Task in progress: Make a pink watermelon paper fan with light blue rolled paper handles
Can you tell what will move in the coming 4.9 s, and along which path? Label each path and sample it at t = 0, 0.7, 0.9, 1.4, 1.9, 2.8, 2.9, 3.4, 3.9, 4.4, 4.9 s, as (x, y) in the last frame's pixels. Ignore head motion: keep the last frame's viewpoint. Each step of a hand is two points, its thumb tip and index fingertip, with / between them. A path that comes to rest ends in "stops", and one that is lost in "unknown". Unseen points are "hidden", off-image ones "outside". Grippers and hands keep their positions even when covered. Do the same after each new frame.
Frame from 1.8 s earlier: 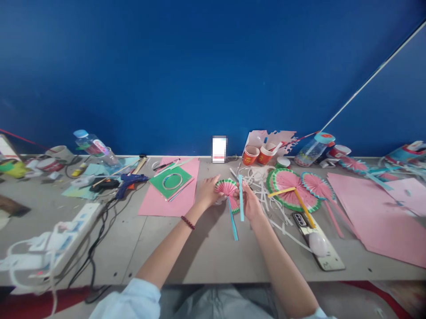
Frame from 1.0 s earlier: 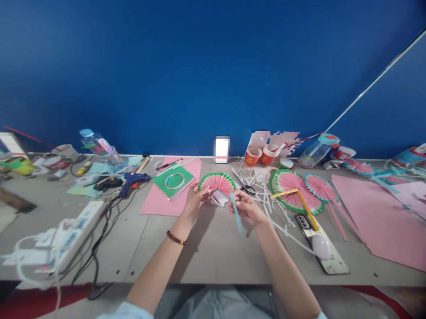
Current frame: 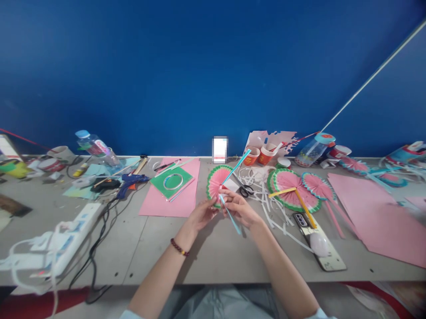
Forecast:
pink and green pleated paper fan: (218, 183) (209, 182) (207, 182) (209, 183) (209, 184) (211, 184) (211, 185) (209, 183) (209, 184) (207, 183) (204, 183)
light blue rolled paper handle: (230, 214) (231, 218) (232, 217) (223, 196) (223, 198) (223, 198) (223, 199) (224, 201) stops
right hand: (225, 206)/(219, 193) (222, 208)/(216, 197) (223, 205)/(219, 198) (225, 197)/(225, 191) (224, 198)/(221, 192) (225, 198)/(220, 194) (225, 198)/(220, 194) (224, 203)/(217, 191) (223, 205)/(216, 190) (222, 204)/(215, 194) (218, 203)/(213, 196)

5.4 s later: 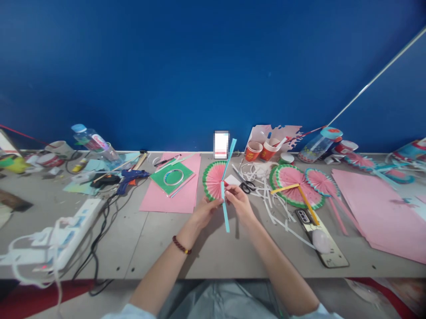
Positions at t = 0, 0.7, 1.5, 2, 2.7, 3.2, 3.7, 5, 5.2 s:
pink and green pleated paper fan: (215, 180) (226, 185) (220, 187) (217, 186) (218, 187) (220, 187) (219, 186) (210, 180) (208, 179)
light blue rolled paper handle: (225, 207) (229, 215) (228, 211) (228, 196) (230, 196) (231, 195) (231, 195) (224, 207) (224, 206)
left hand: (224, 199)/(222, 196) (225, 202)/(225, 198) (223, 197)/(221, 190) (221, 195)/(217, 188) (223, 195)/(219, 190) (225, 198)/(222, 191) (222, 196)/(219, 190) (208, 186)/(203, 182) (206, 185)/(200, 179)

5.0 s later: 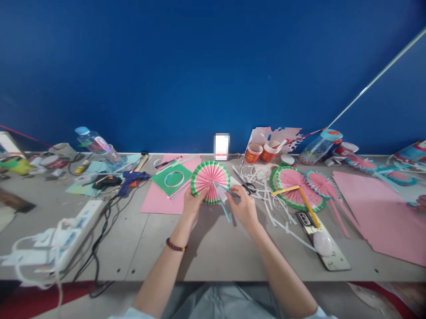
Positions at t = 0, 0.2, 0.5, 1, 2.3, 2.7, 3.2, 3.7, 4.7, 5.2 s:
pink and green pleated paper fan: (210, 182) (208, 181) (208, 181) (206, 181) (211, 182) (213, 183) (209, 183) (208, 182) (216, 186) (218, 187)
light blue rolled paper handle: (224, 208) (224, 207) (224, 198) (222, 198) (226, 197) (228, 198) (226, 196) (226, 197) (230, 199) (231, 199)
left hand: (209, 188)/(204, 183) (206, 187)/(201, 181) (207, 188)/(203, 181) (212, 190)/(209, 184) (219, 194)/(214, 188) (220, 196)/(214, 188) (217, 194)/(213, 186) (217, 194)/(213, 185) (221, 197)/(216, 189) (220, 197)/(216, 190)
right hand: (228, 194)/(229, 189) (221, 200)/(223, 192) (225, 198)/(222, 191) (221, 200)/(218, 192) (226, 197)/(222, 196) (228, 198)/(225, 199) (226, 197)/(224, 194) (228, 196)/(224, 197) (229, 197)/(225, 198) (228, 197)/(224, 193)

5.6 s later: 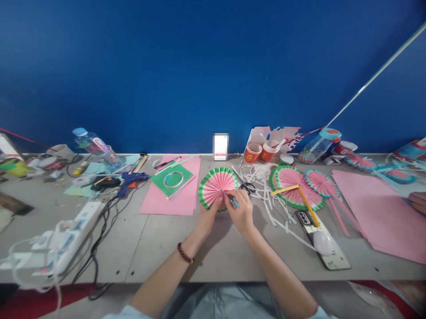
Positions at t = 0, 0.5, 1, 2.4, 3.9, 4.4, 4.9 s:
pink and green pleated paper fan: (219, 188) (219, 189) (220, 190) (204, 182) (206, 178) (207, 180) (225, 172)
light blue rolled paper handle: (232, 199) (233, 200) (232, 201) (221, 206) (218, 200) (223, 194) (246, 189)
left hand: (221, 199)/(217, 191) (217, 198)/(215, 191) (219, 198)/(217, 192) (201, 187)/(197, 180) (213, 193)/(209, 187) (188, 181)/(193, 179) (197, 184)/(205, 182)
right hand: (229, 196)/(225, 195) (230, 196)/(226, 196) (228, 197)/(226, 195) (225, 196)/(224, 193) (217, 202)/(214, 203) (223, 197)/(221, 199) (242, 190)/(241, 188)

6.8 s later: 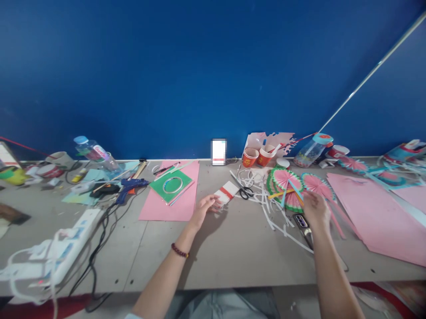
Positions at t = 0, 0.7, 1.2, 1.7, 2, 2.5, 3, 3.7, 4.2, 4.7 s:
pink paper sheet: (168, 201) (168, 201) (168, 201) (168, 201) (168, 201) (168, 201) (168, 201) (168, 201) (170, 197) (169, 191)
left hand: (215, 199)/(219, 198) (201, 194)/(202, 196) (179, 195)/(183, 192) (179, 196)/(182, 195) (177, 195)/(181, 195) (177, 194)/(181, 193) (176, 196)/(181, 194) (178, 194)/(179, 194) (178, 195)/(179, 191) (180, 194)/(181, 189)
right hand: (305, 196)/(306, 192) (247, 215)/(241, 218) (243, 217)/(238, 215) (238, 219)/(232, 219) (213, 216)/(207, 218) (186, 189)/(181, 188) (180, 190)/(178, 191) (184, 190)/(180, 191) (185, 186)/(182, 189) (188, 183)/(186, 185)

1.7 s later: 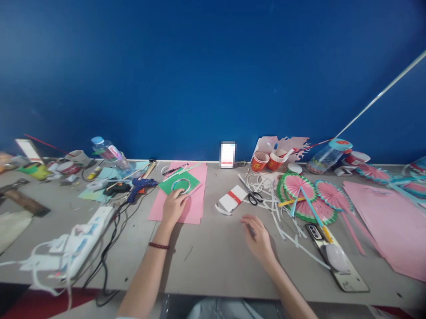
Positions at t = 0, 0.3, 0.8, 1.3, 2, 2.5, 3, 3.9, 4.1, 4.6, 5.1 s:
pink paper sheet: (186, 200) (186, 200) (186, 200) (186, 200) (186, 200) (184, 204) (185, 199) (184, 203) (178, 202) (214, 171) (263, 176)
left hand: (186, 197)/(189, 197) (185, 197)/(189, 197) (185, 195)/(188, 194) (184, 197)/(188, 195) (186, 196)/(187, 195) (186, 196)/(187, 192) (188, 196)/(189, 190) (191, 198)/(194, 189) (189, 197)/(188, 187) (201, 203)/(203, 194) (226, 203)/(227, 196)
right hand: (246, 225)/(240, 224) (221, 220)/(214, 222) (194, 191)/(189, 190) (188, 192)/(186, 192) (192, 192)/(188, 193) (193, 188)/(190, 190) (196, 185)/(194, 187) (198, 186)/(195, 189) (203, 178)/(198, 180) (237, 162)/(237, 161) (280, 174)/(281, 171)

